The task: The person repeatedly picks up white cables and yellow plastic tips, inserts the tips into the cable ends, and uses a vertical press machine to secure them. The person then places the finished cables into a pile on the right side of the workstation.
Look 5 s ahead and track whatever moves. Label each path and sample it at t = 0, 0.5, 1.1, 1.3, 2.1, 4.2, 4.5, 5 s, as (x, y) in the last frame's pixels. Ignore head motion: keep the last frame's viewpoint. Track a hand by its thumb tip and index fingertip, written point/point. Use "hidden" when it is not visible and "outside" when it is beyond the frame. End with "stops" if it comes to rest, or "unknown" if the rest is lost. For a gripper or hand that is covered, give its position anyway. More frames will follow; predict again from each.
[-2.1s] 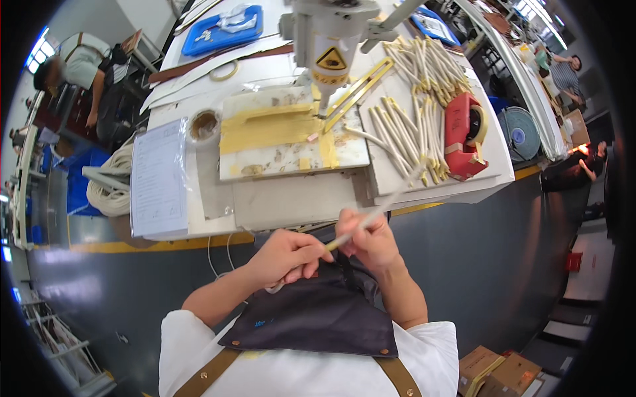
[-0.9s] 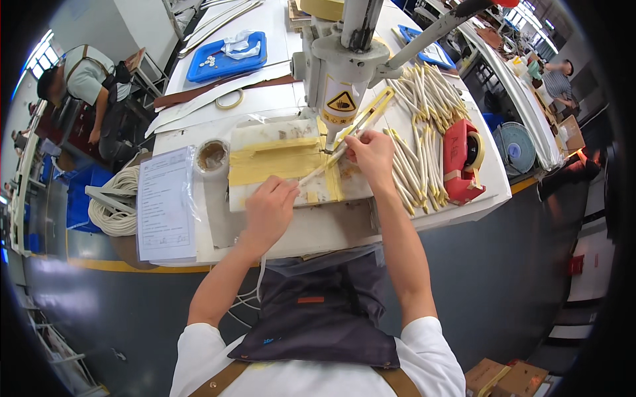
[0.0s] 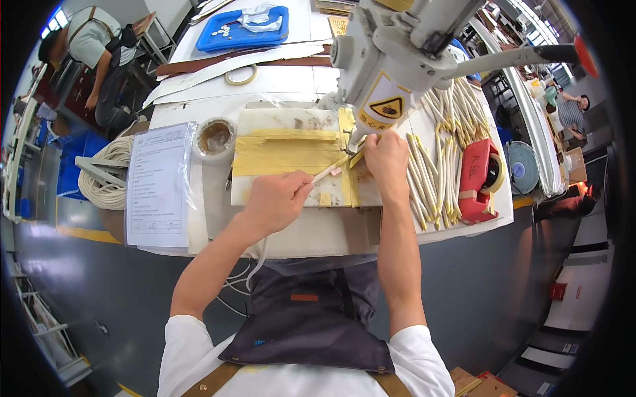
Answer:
long white cord: (320, 176) (324, 174) (327, 169) (332, 167) (323, 173) (296, 175) (308, 257) (260, 185)
press lever with red knob: (517, 58) (517, 58) (517, 58) (517, 58) (502, 138) (480, 50) stops
short white cord piece with yellow tips: hidden hidden hidden hidden hidden (456, 195) (443, 203) hidden
left hand: (309, 187)/(310, 180) (314, 184)/(313, 182) (313, 183)/(318, 174) (316, 181)/(320, 174) (314, 181)/(318, 174) (292, 182)/(292, 164) (296, 261)/(300, 249) (206, 192)/(205, 182)
right hand: (376, 135)/(382, 133) (374, 134)/(385, 125) (373, 134)/(384, 122) (421, 109)/(419, 105) (572, 223)/(534, 222) (446, 196)/(452, 185) (343, 258)/(342, 242) (338, 186)/(341, 180)

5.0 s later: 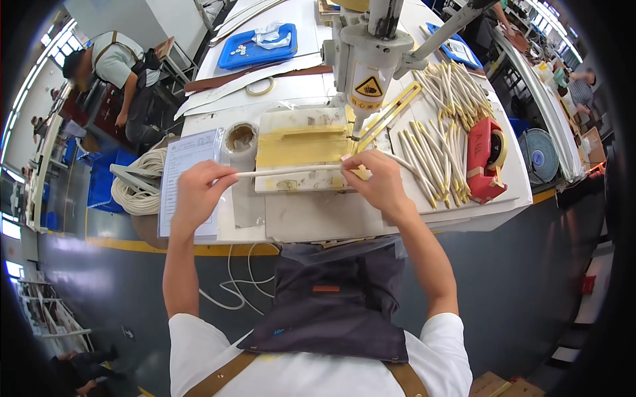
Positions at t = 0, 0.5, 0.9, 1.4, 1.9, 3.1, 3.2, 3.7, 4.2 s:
long white cord: (278, 172) (283, 174) (284, 171) (281, 172) (240, 190) (361, 226) (369, 229) (376, 231) (377, 242)
strip of yellow tape: hidden hidden hidden hidden hidden (491, 179) (495, 185) (497, 212) (373, 246)
left hand: (232, 179)/(232, 171) (248, 182)/(247, 175) (252, 179)/(252, 171) (250, 180)/(249, 174) (228, 200)/(229, 199) (348, 236)/(347, 229) (356, 239)/(356, 231) (363, 242)/(363, 234) (366, 251)/(368, 238)
right hand: (348, 171)/(349, 165) (347, 174)/(348, 165) (347, 172)/(348, 165) (344, 172)/(345, 165) (498, 169)/(503, 161) (491, 195)/(484, 197) (496, 201)/(491, 202) (498, 215)/(490, 218) (376, 251)/(385, 257)

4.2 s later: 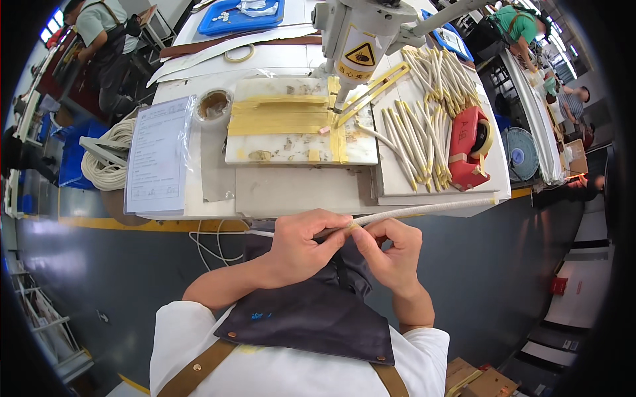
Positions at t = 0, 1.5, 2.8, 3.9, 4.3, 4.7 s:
long white cord: (356, 222) (365, 263) (353, 246) (312, 184) (309, 141) (309, 136)
strip of yellow tape: (352, 226) (365, 263) (354, 246) (321, 180) (318, 136) (323, 130)
left hand: (343, 231)/(346, 217) (356, 268)/(352, 288) (345, 250)/(339, 264) (291, 196)/(292, 188) (294, 152)/(292, 149) (294, 149)/(294, 144)
right hand: (355, 232)/(364, 238) (362, 255)/(375, 212) (351, 246)/(353, 240) (378, 139)/(368, 134) (365, 104)/(367, 103) (363, 104)/(365, 105)

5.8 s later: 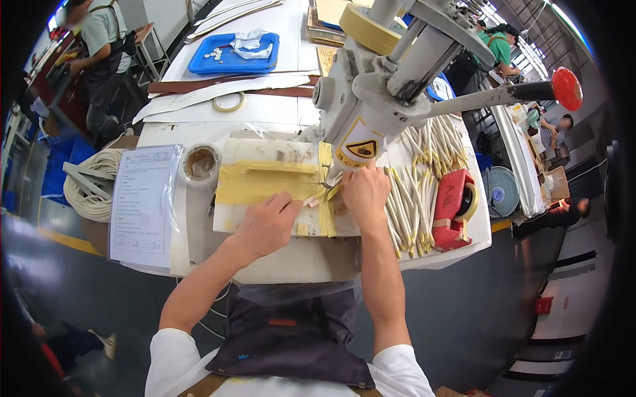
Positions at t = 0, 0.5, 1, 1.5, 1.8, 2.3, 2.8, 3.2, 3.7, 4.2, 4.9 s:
long white cord: (310, 200) (310, 199) (308, 199) (306, 200) (289, 197) (288, 196) (285, 194) (280, 196) (290, 217) (245, 271) (239, 209)
press lever with red knob: (492, 97) (492, 97) (505, 103) (451, 207) (511, 144) (489, 96) stops
short white cord piece with yellow tips: hidden hidden hidden hidden (365, 159) (365, 159) (365, 159) (430, 208) (398, 224) hidden hidden
left hand: (290, 216)/(299, 205) (292, 215)/(302, 204) (291, 210)/(300, 203) (291, 211)/(300, 203) (286, 205)/(290, 192) (289, 202)/(287, 192) (287, 202)/(284, 191) (284, 200)/(281, 189) (290, 230)/(289, 215) (209, 281)/(207, 265) (208, 214)/(205, 207)
right hand: (353, 172)/(358, 163) (353, 168)/(363, 150) (581, 70)/(542, 33) (478, 293)/(447, 279) (576, 128)/(549, 114) (365, 180)/(364, 168) (339, 190)/(337, 184) (426, 216)/(431, 218) (396, 233)/(405, 225) (321, 269)/(321, 261) (307, 215)/(310, 208)

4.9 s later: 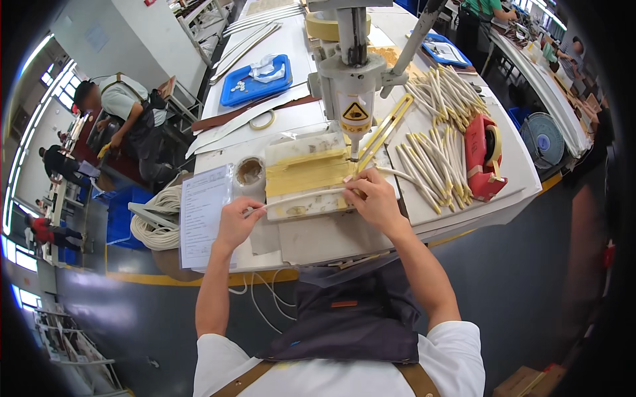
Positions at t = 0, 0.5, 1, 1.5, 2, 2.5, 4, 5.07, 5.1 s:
long white cord: (288, 200) (290, 199) (264, 205) (332, 242) (359, 242) (379, 238) (393, 267) (400, 271) (400, 271)
strip of yellow tape: hidden hidden hidden (490, 168) (492, 186) (502, 198) (399, 272) stops
left hand: (264, 211)/(261, 206) (263, 208)/(262, 205) (249, 211)/(249, 208) (319, 255)/(323, 256) (349, 251)/(353, 249) (366, 247)/(371, 243) (394, 273)/(385, 268) (386, 282)/(385, 268) (382, 280)/(383, 266)
right hand: (347, 193)/(349, 186) (349, 193)/(349, 185) (392, 198)/(393, 175) (493, 170)/(490, 175) (496, 190)/(488, 191) (503, 200)/(498, 202) (403, 273)/(405, 265) (405, 276)/(399, 260) (406, 275)/(399, 264)

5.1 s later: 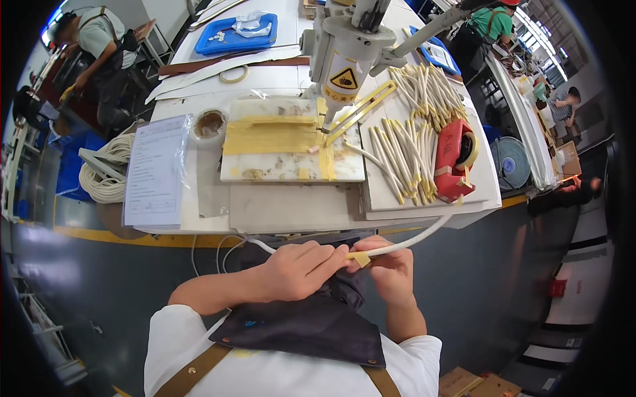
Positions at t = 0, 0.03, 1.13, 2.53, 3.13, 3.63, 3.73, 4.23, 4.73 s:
long white cord: (358, 255) (357, 255) (335, 236) (305, 156) (308, 155) (309, 154) stops
press lever with red knob: (435, 27) (435, 27) (435, 27) (435, 27) (435, 27) (435, 27) (435, 27) (435, 27) (422, 113)
strip of yellow tape: (360, 258) (359, 258) (334, 236) (317, 148) (318, 148) (320, 146) (320, 145) (319, 138) (315, 145)
left hand: (341, 265)/(343, 250) (336, 262)/(340, 248) (322, 238)/(324, 240) (291, 169)/(291, 164) (299, 161)/(299, 159) stops
right hand: (361, 261)/(358, 244) (363, 260)/(357, 248) (380, 218)/(370, 206) (343, 124)/(351, 125) (348, 131)/(361, 117) (346, 122)/(362, 115) (345, 121)/(360, 116) (506, 41)/(473, 16) (464, 208)/(435, 193)

